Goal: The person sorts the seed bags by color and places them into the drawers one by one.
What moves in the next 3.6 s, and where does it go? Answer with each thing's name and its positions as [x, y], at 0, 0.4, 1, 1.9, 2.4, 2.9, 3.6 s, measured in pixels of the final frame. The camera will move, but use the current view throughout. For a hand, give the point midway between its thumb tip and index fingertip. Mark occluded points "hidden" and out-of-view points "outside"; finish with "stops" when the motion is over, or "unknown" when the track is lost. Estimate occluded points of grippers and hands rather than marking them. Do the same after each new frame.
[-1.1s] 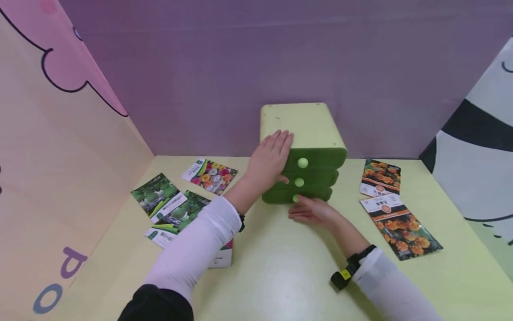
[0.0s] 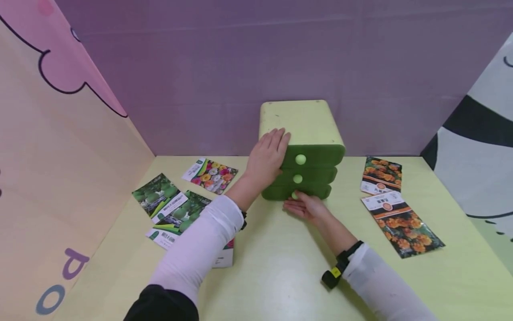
green bottom drawer with round knob: [297, 192] [296, 194] [298, 203] [301, 219] stops
right hand: [293, 195] [293, 198] [295, 217] [297, 250] [297, 253] [302, 255] [376, 191]

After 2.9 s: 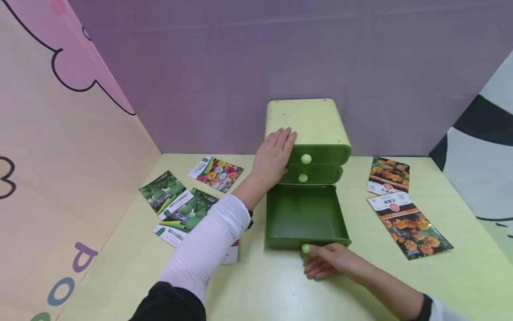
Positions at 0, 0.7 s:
right hand: [307, 254] [383, 191]

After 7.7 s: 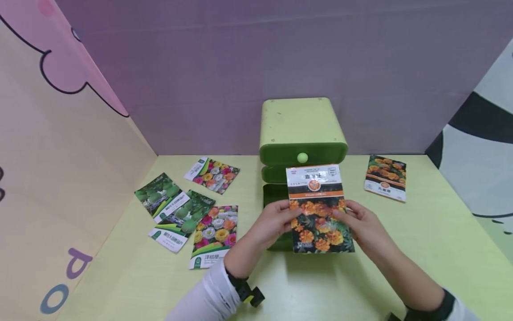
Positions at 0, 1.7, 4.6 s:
orange marigold seed packet: [319, 209] [306, 216] [299, 214]
left hand: [304, 207] [289, 208] [279, 194]

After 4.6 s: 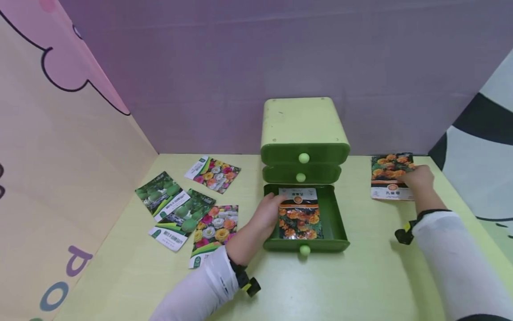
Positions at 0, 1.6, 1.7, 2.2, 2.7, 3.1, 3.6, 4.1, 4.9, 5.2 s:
orange marigold seed packet: [392, 177] hidden [358, 188] [324, 205] [318, 212] [314, 214] [303, 208] [299, 209] [308, 220] [307, 217]
left hand: [280, 194] [292, 184] [293, 184] [301, 194] [302, 207] [300, 207] [288, 200] [283, 197] [294, 208] [290, 206]

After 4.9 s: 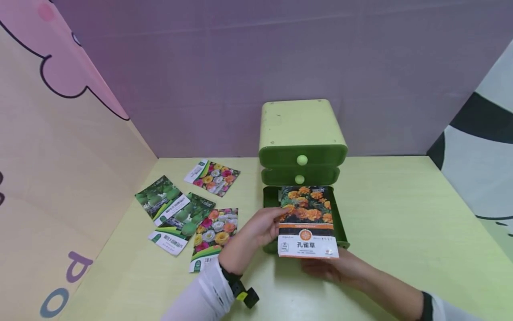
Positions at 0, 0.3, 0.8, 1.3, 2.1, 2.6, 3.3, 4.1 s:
left hand: [293, 209] [290, 208] [288, 203] [290, 202] [281, 198] [302, 204] [299, 170] [283, 152]

